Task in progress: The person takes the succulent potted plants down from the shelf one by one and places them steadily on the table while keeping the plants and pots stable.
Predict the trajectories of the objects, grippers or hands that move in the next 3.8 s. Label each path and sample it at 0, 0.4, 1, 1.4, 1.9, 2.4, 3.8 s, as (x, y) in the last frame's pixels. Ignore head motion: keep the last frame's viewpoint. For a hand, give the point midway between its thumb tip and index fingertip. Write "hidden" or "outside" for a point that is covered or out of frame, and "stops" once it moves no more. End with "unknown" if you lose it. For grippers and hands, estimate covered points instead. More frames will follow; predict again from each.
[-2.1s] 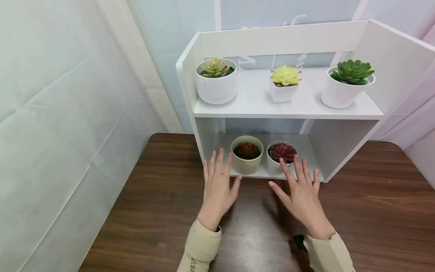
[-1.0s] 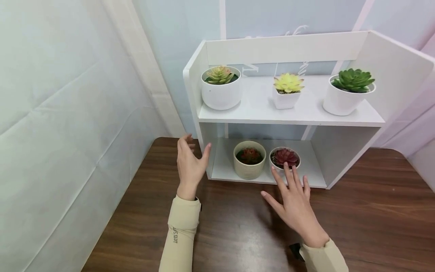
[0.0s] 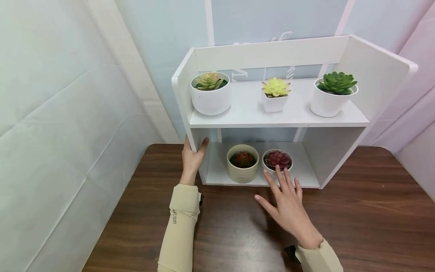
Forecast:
right hand: (265, 185) (260, 184) (258, 173) (256, 160) (248, 139) (241, 121) (224, 93)

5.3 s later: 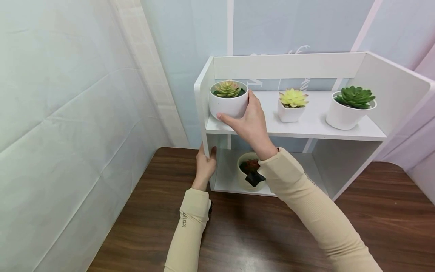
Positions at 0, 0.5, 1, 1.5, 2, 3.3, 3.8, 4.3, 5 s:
pink-tipped green succulent in round white pot: (228, 100) (228, 100) (230, 99) (234, 99) (240, 105) (248, 138) (248, 153) (244, 163) (241, 177)
right hand: (235, 100) (235, 101) (236, 101) (241, 100) (248, 107) (258, 144) (258, 159) (254, 171) (250, 184)

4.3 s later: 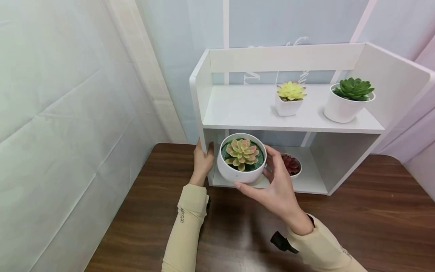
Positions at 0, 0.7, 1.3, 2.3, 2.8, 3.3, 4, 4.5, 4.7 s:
pink-tipped green succulent in round white pot: (241, 158) (238, 173) (238, 179) (231, 193) (230, 196) (231, 198) stops
right hand: (252, 166) (247, 179) (248, 185) (241, 197) (239, 200) (239, 202) (240, 203) stops

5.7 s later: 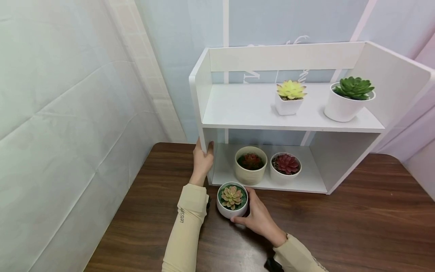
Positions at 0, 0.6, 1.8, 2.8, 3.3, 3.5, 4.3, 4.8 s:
right hand: (241, 204) (248, 197) (286, 161) (298, 128) (300, 113) (301, 110) (293, 105) (294, 104)

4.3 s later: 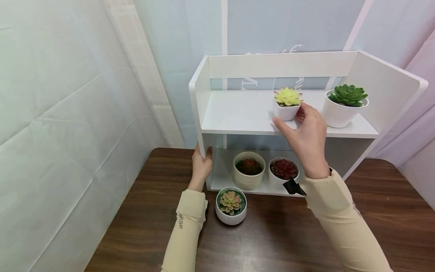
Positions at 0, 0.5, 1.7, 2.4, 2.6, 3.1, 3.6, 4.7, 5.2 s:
yellow-green succulent in small square white pot: (287, 104) (287, 104) (287, 105) (291, 110) (293, 113) (295, 121) (296, 133) (281, 174) (279, 182)
right hand: (290, 111) (291, 110) (292, 109) (296, 115) (297, 119) (299, 128) (303, 140) (289, 180) (287, 190)

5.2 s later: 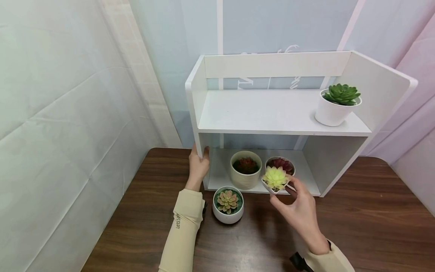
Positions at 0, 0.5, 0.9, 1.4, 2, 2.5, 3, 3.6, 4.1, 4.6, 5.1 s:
yellow-green succulent in small square white pot: (275, 181) (273, 188) (269, 193) (265, 198) (262, 202) (260, 206) (260, 206) (260, 207) (261, 207) (262, 207) (265, 209)
right hand: (283, 188) (280, 194) (277, 198) (273, 202) (270, 208) (268, 211) (268, 212) (267, 213) (268, 213) (270, 213) (271, 215)

